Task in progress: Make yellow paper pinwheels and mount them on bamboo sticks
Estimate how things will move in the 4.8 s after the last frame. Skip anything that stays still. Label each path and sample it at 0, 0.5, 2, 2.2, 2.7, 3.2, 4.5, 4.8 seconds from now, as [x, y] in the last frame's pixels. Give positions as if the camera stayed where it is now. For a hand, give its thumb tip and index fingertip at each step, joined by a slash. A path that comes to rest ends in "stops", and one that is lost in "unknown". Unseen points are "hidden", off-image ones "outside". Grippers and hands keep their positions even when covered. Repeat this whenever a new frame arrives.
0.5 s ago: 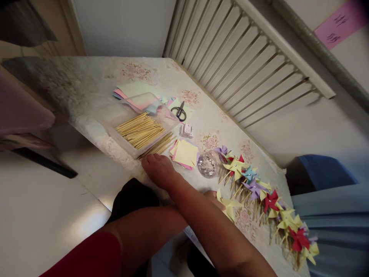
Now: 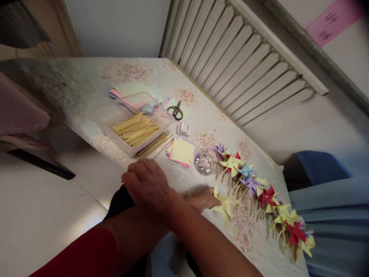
yellow paper pinwheel: hidden [215, 197] outside outside outside outside outside outside
bamboo stick: hidden hidden [239, 259] outside outside outside outside outside
right hand: [125, 181]/[125, 183] [206, 257]/[198, 243] [244, 269]/[233, 247] outside outside outside outside outside

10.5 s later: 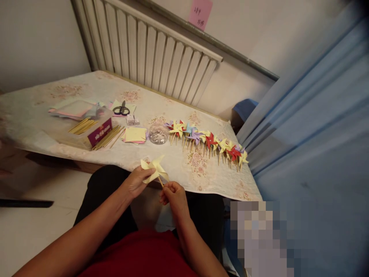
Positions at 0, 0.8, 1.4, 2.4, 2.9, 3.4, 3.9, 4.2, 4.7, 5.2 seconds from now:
yellow paper pinwheel: [155, 168] [165, 158] [172, 150] [173, 150] [176, 149] [179, 149] stops
bamboo stick: [161, 182] [169, 169] [173, 160] [174, 161] [176, 160] [178, 159] stops
left hand: [158, 170]/[157, 169] [168, 157]/[165, 156] [174, 148]/[171, 148] [174, 148]/[173, 147] [173, 144]/[173, 148] [173, 150]/[171, 152] [172, 152]/[171, 154] stops
right hand: [164, 189]/[164, 188] [172, 174]/[170, 176] [175, 165]/[172, 167] [175, 165]/[172, 166] [177, 164]/[175, 165] stops

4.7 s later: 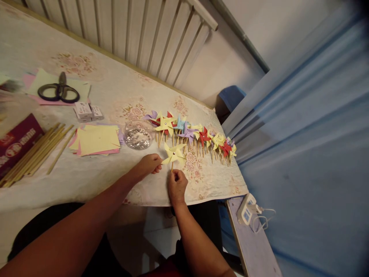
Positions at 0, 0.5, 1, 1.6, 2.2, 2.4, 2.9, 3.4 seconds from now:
left hand: [163, 162]/[161, 165] [161, 160]/[160, 163] [164, 160]/[162, 163] [169, 166]/[166, 168] [170, 167]/[167, 170] [169, 167]/[166, 170] [163, 161]/[160, 159] [162, 158]/[160, 154]

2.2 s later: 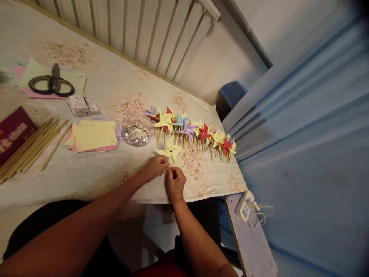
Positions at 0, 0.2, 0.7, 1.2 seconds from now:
left hand: [169, 165]/[166, 167] [168, 164]/[165, 167] [162, 158]/[159, 156] [162, 155]/[159, 150]

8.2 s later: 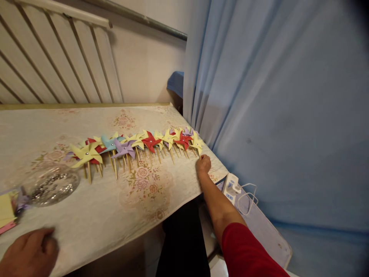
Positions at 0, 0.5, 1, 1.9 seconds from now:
right hand: [203, 159]/[200, 157] [202, 160]/[201, 156] [202, 168]/[201, 163] [176, 184]/[174, 186]

